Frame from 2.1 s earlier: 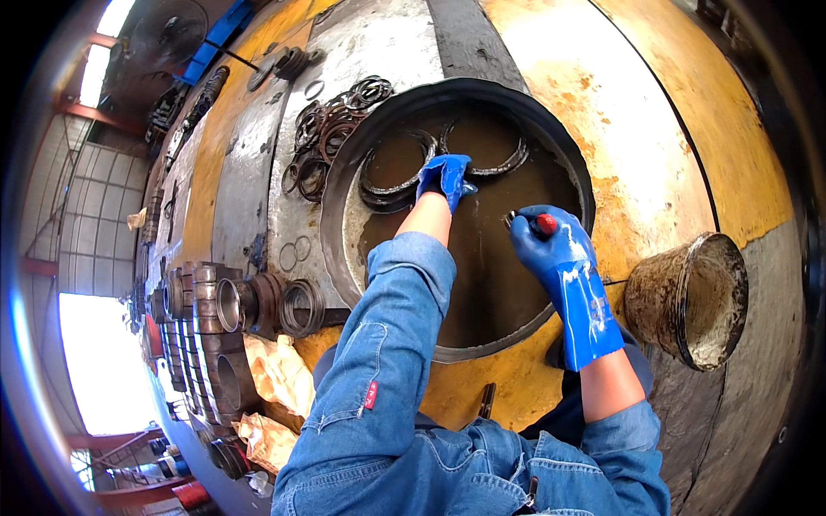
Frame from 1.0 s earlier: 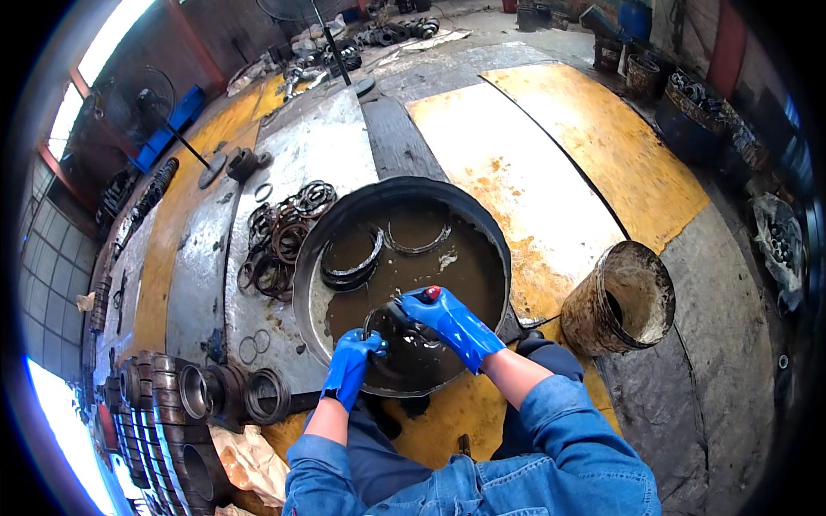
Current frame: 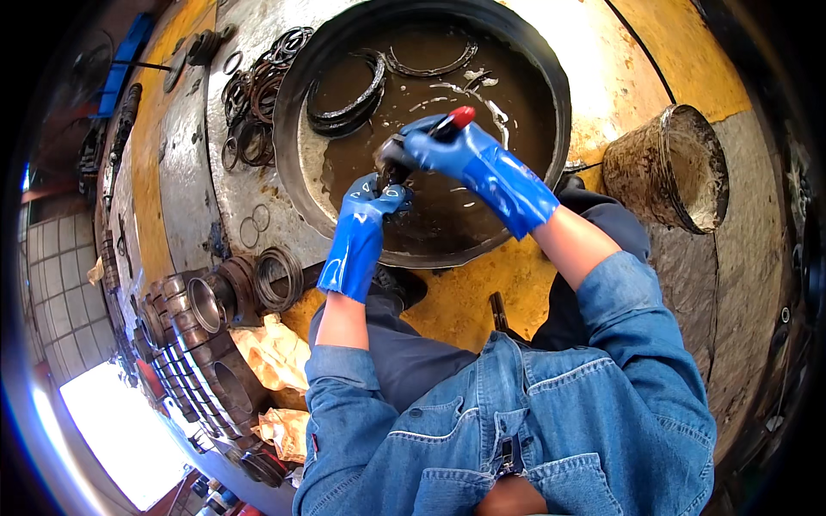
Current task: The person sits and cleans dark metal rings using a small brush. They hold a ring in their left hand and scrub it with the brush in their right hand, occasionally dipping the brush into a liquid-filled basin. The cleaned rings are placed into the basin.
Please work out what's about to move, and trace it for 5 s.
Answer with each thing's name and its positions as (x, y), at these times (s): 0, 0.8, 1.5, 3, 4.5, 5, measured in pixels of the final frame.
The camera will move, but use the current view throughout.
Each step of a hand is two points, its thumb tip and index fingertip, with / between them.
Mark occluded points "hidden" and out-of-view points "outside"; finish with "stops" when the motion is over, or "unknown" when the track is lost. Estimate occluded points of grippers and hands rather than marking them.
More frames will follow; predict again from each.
dark metal ring: (421, 187) (404, 190) (425, 197) (402, 175) (398, 163) (399, 156)
brush with red-tipped black handle: (423, 141) (401, 174) (455, 232) (457, 112) (437, 154) (427, 178)
left hand: (401, 186)/(401, 180) (364, 167)/(383, 175) (393, 170)/(399, 175) (366, 152)/(374, 160) stops
right hand: (407, 142)/(408, 150) (399, 175)/(392, 172) (455, 233)/(450, 228) (441, 107)/(443, 120) (430, 162)/(437, 162) (413, 181)/(420, 191)

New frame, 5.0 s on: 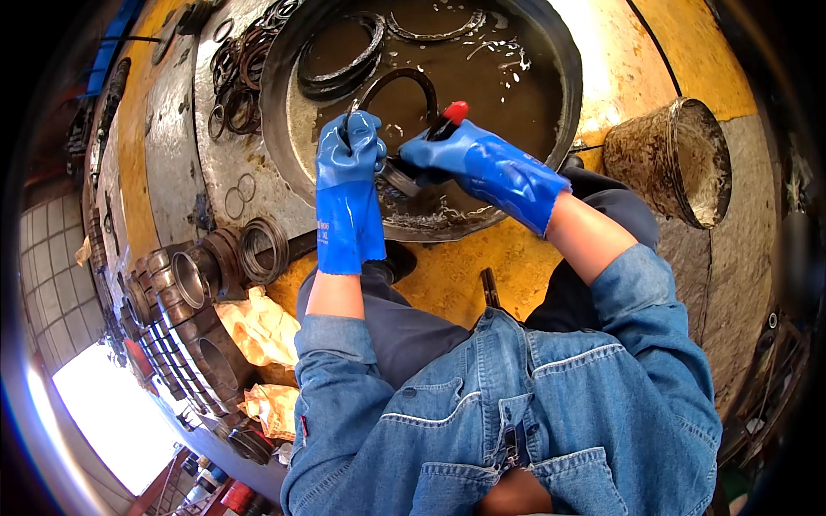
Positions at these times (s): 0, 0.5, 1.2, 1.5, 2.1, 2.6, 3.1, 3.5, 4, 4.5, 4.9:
dark metal ring: (394, 123) (393, 129) (397, 126) (396, 128) (395, 121) (408, 128) (383, 130) (367, 111) (404, 125) (419, 125) (410, 140)
brush with red-tipped black handle: (423, 147) (419, 129) (426, 149) (432, 110) (427, 137) (446, 100) (488, 92) (470, 110) (453, 126) (490, 104) (430, 110)
left hand: (364, 115)/(370, 122) (362, 112)/(369, 124) (370, 116)/(376, 125) (370, 113)/(377, 124) (371, 113)/(374, 120) (403, 146)/(395, 129) (349, 127)/(343, 124) (319, 126)/(318, 120) (390, 131)/(361, 95) (394, 139)/(385, 131) (399, 148)/(387, 133)
right hand: (408, 150)/(414, 160) (417, 123)/(397, 99) (413, 151)/(415, 161) (430, 109)/(423, 93) (419, 135)/(423, 145) (418, 94)/(423, 109) (475, 84)/(471, 78) (444, 99)/(444, 118) (458, 133)/(457, 126) (469, 109)/(485, 111) (406, 113)/(411, 119)

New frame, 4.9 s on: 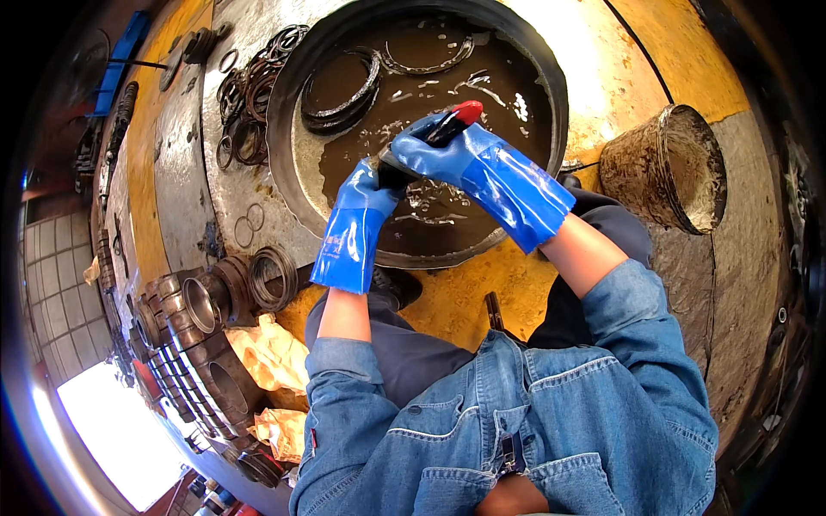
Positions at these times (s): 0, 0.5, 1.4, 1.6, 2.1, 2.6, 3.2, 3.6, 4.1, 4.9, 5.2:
dark metal ring: (410, 170) (382, 155) (396, 152) (390, 157) (370, 151) (372, 156) (407, 163) (399, 155) (397, 155) (399, 153) (399, 148)
brush with red-tipped black handle: (426, 142) (482, 122) (453, 114) (482, 109) (467, 148) (441, 169) (434, 149) (442, 159) (430, 168) (448, 151) (434, 174)
left hand: (401, 179)/(389, 164) (342, 162)/(344, 149) (390, 170)/(381, 156) (355, 159)/(356, 147) (327, 150)/(331, 140) (332, 147)/(336, 138) (394, 153)/(404, 146) (382, 148)/(394, 144) (378, 150)/(391, 145) (384, 151)/(395, 146) (375, 149)/(387, 143)
right hand: (404, 147)/(409, 152) (462, 107)/(458, 107) (430, 108)/(431, 111) (467, 90)/(468, 96) (450, 148)/(457, 156) (424, 169)/(433, 187) (435, 146)/(431, 131) (422, 173)/(436, 181) (427, 174)/(439, 173) (431, 159)/(444, 164) (416, 173)/(418, 180)

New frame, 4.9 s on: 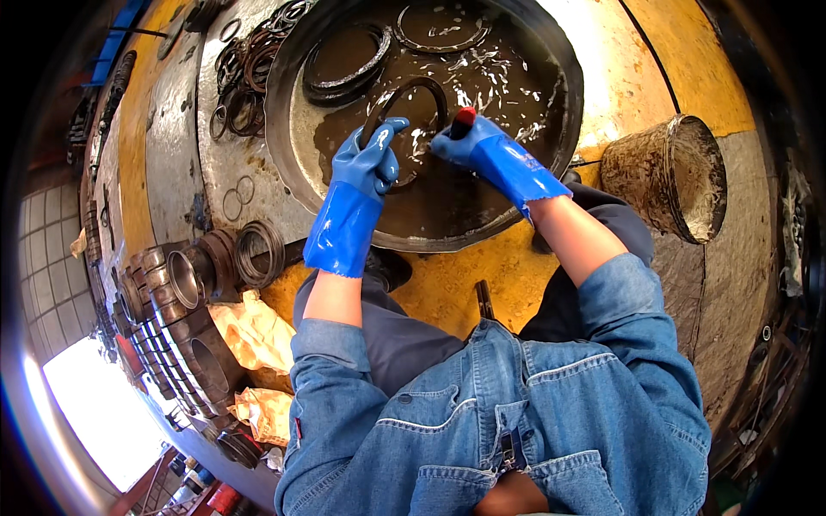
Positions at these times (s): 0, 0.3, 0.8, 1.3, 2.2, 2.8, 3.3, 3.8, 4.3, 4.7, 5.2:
dark metal ring: (404, 130) (404, 124) (384, 106) (429, 148) (392, 125) (398, 127) (396, 131) (400, 135) (418, 149) stops
brush with red-tipped black handle: (454, 133) (439, 154) (462, 135) (458, 143) (441, 138) (441, 133) (443, 127) (447, 141) (481, 124) (453, 133) (461, 107)
left hand: (389, 126)/(400, 122) (380, 123)/(392, 119) (316, 122)/(344, 99) (416, 153)/(406, 122) (373, 118)/(376, 114) (382, 119)/(384, 116) (384, 121)/(383, 122) (385, 124)/(386, 121) (404, 145)/(406, 116) (370, 124)/(389, 132) (390, 140)/(394, 133)
right hand: (436, 139)/(449, 145) (421, 152)/(421, 159) (444, 112)/(440, 128) (463, 150)/(457, 139) (430, 132)/(439, 148) (437, 132)/(439, 124) (439, 130)/(448, 131) (436, 141)/(437, 147) (462, 134)/(474, 135) (436, 135)/(443, 144) (442, 111)/(450, 126)

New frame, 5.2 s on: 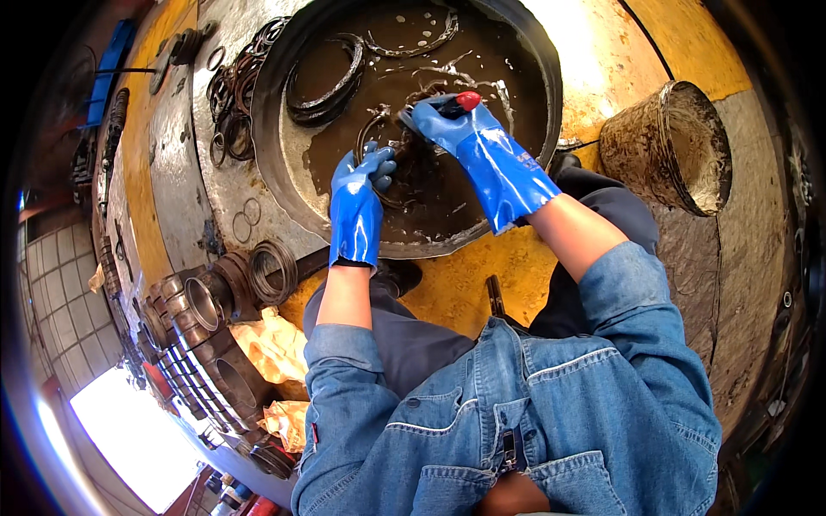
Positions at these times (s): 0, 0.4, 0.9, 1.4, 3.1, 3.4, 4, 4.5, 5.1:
dark metal ring: (398, 159) (393, 159) (376, 159) (368, 149) (372, 147) (360, 143) (355, 136) (384, 145) (381, 143)
brush with red-tipped black handle: (436, 110) (427, 100) (403, 113) (448, 123) (426, 103) (429, 144) (454, 123) (422, 127) (414, 161)
left hand: (374, 152)/(378, 144) (361, 152)/(368, 140) (339, 153)/(346, 143) (337, 150)/(342, 133) (337, 148)/(344, 128) (328, 148)/(334, 128) (308, 149)/(319, 127) (367, 146)/(372, 131) (360, 148)/(365, 134)
right hand: (418, 117)/(429, 130) (407, 95)/(405, 108) (379, 121)/(381, 124) (434, 115)/(441, 138) (414, 108)/(409, 101) (414, 152)/(422, 156) (431, 121)/(455, 133) (414, 124)/(419, 122) (403, 164)/(402, 170)

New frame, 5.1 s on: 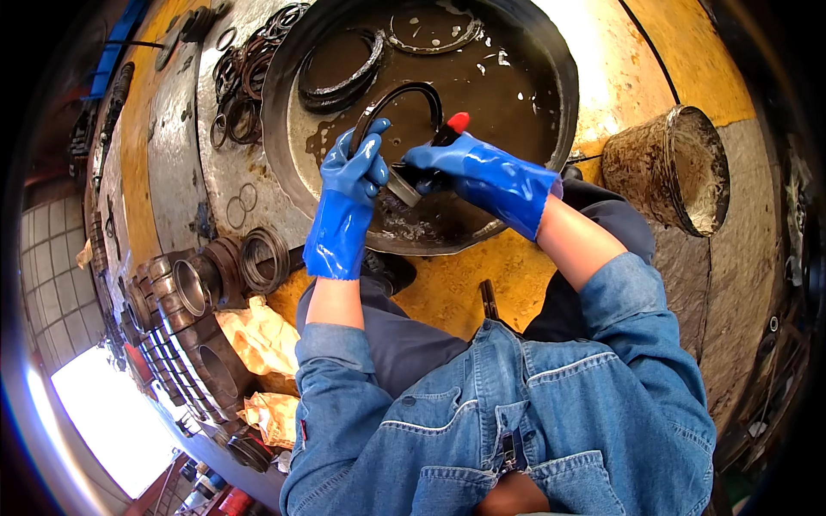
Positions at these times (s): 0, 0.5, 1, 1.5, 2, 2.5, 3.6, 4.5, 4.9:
dark metal ring: (396, 135) (393, 140) (395, 133) (364, 122) (395, 125) (400, 143) (403, 157) (384, 149) (383, 138)
brush with red-tipped black handle: (426, 157) (418, 146) (446, 128) (466, 127) (459, 122) (467, 112) (428, 103) (438, 109) (453, 114)
left hand: (375, 138)/(381, 125) (373, 136)/(378, 125) (380, 135)/(386, 120) (323, 131)/(332, 113) (368, 137)/(336, 112) (387, 143)/(385, 133) (348, 129)/(374, 131) (328, 130)/(354, 127) (328, 128)/(358, 117)
right hand: (415, 159)/(412, 165) (416, 138)/(400, 119) (429, 138)/(439, 142) (441, 129)/(462, 141) (448, 131)/(455, 126) (456, 118)/(458, 119) (420, 103)/(420, 101) (422, 114)/(421, 111) (443, 111)/(451, 123)

